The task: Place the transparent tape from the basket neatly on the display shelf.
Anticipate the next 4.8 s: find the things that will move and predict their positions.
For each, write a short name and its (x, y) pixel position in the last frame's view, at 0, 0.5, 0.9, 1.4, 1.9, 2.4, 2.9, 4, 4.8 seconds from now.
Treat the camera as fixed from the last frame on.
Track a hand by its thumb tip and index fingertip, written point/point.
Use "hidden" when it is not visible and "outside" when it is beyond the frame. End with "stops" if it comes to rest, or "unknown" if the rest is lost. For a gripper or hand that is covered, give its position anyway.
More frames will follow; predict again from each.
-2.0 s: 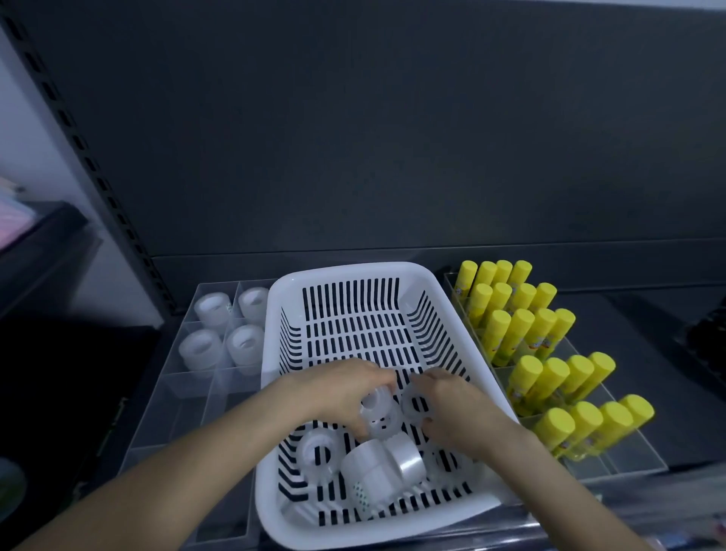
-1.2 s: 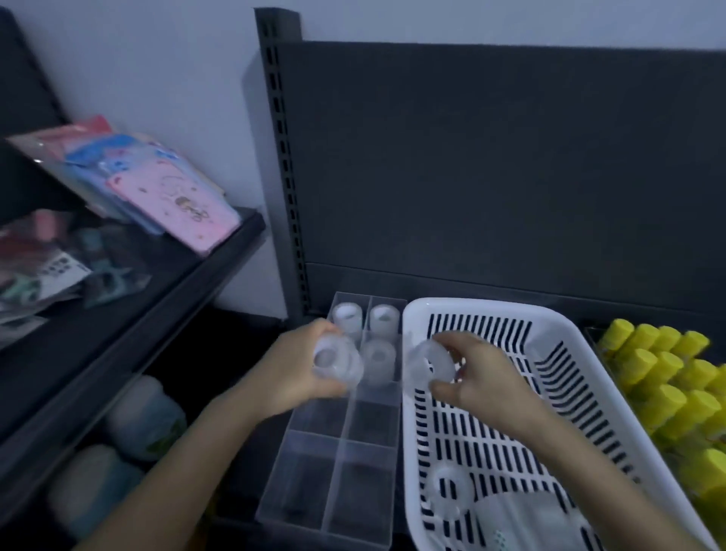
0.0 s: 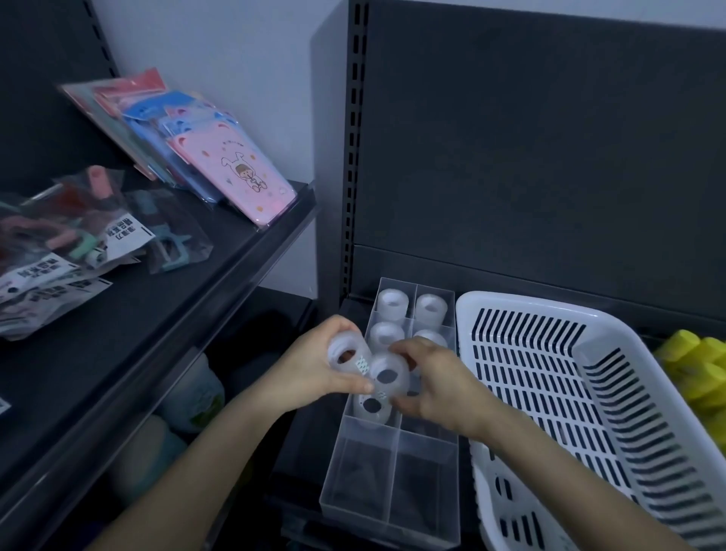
transparent tape roll: (348, 353) (321, 362) (366, 360) (432, 417) (429, 412) (429, 412) (429, 412) (429, 412) hidden
transparent tape roll: (389, 374) (372, 393) stops
transparent tape roll: (506, 488) (506, 488) (506, 488) (506, 488) (519, 492) (545, 437) (574, 439) (376, 356) (368, 385)
transparent tape roll: (617, 533) (617, 533) (617, 533) (617, 533) (591, 483) (591, 471) (610, 457) (398, 362) (390, 397)
transparent tape roll: outside outside outside outside outside outside (639, 544) (460, 381) (429, 414)
left hand: (379, 391)/(366, 345) (332, 388)/(342, 349) (376, 386)/(383, 339) (435, 426)/(431, 387) (528, 530)/(519, 476) (552, 455)/(589, 415) (583, 459)/(607, 406) (405, 394)/(402, 341) (396, 419)/(388, 361)
right hand: (381, 393)/(380, 346) (376, 404)/(375, 374) (411, 372)/(409, 338) (541, 413)/(536, 385) (591, 510)/(580, 455) (610, 482)/(596, 437) outside/(636, 512) (455, 391)/(455, 341) (407, 386)/(405, 346)

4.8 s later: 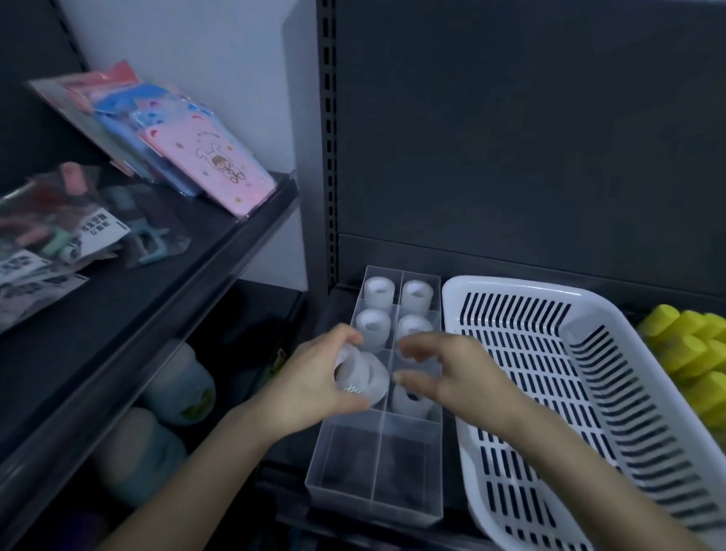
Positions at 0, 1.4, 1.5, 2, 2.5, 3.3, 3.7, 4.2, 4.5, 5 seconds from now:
transparent tape roll: (351, 369) (338, 430) (354, 430) (348, 452) stops
transparent tape roll: (372, 379) (341, 470) (341, 470) hidden hidden hidden hidden hidden hidden hidden
transparent tape roll: (556, 507) (556, 507) (556, 507) (556, 507) (573, 507) (436, 403) (316, 421) (329, 438) (408, 456) (415, 479)
transparent tape roll: (580, 507) (580, 507) (580, 507) (580, 507) (610, 523) (574, 454) (416, 440) (398, 478) (401, 489) hidden
left hand: (378, 401)/(369, 345) (343, 465)/(347, 415) (348, 458)/(346, 425) (399, 421)/(403, 382) (567, 527)/(588, 493) (464, 451)/(450, 373) (341, 446)/(339, 393) (345, 466)/(347, 407) (413, 475)/(401, 433) (403, 476)/(391, 462)
right hand: (387, 368)/(386, 330) (384, 424)/(387, 383) (425, 412)/(424, 383) (577, 432)/(574, 405) (595, 514)/(660, 543) (553, 476)/(551, 423) (413, 459)/(405, 395) (403, 462)/(410, 435) (500, 444)/(493, 421) (536, 463)/(525, 446)

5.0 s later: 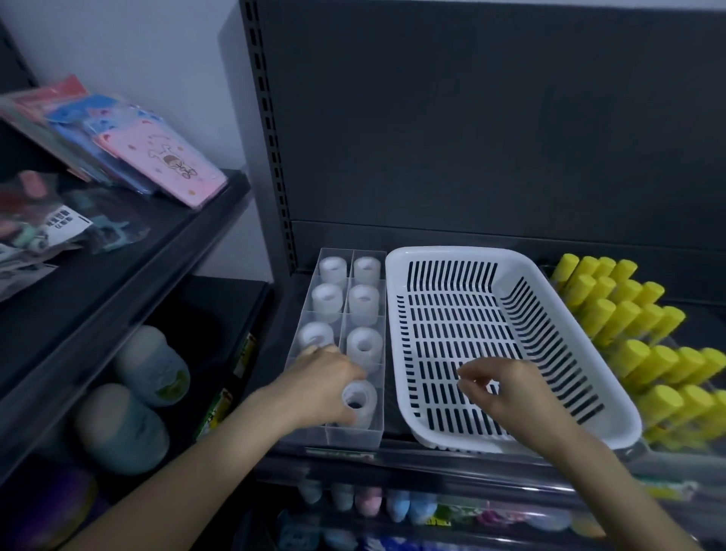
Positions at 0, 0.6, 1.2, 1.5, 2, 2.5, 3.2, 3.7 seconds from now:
white slotted plastic basket: (485, 343) (483, 348) (527, 312) (708, 329) outside hidden outside outside
left hand: (353, 407)/(342, 396) (417, 356)/(411, 355) (426, 297)/(431, 282) (565, 297)/(573, 284) outside outside outside outside
right hand: (456, 378)/(451, 369) (567, 363)/(562, 333) (691, 367)/(694, 310) outside unknown

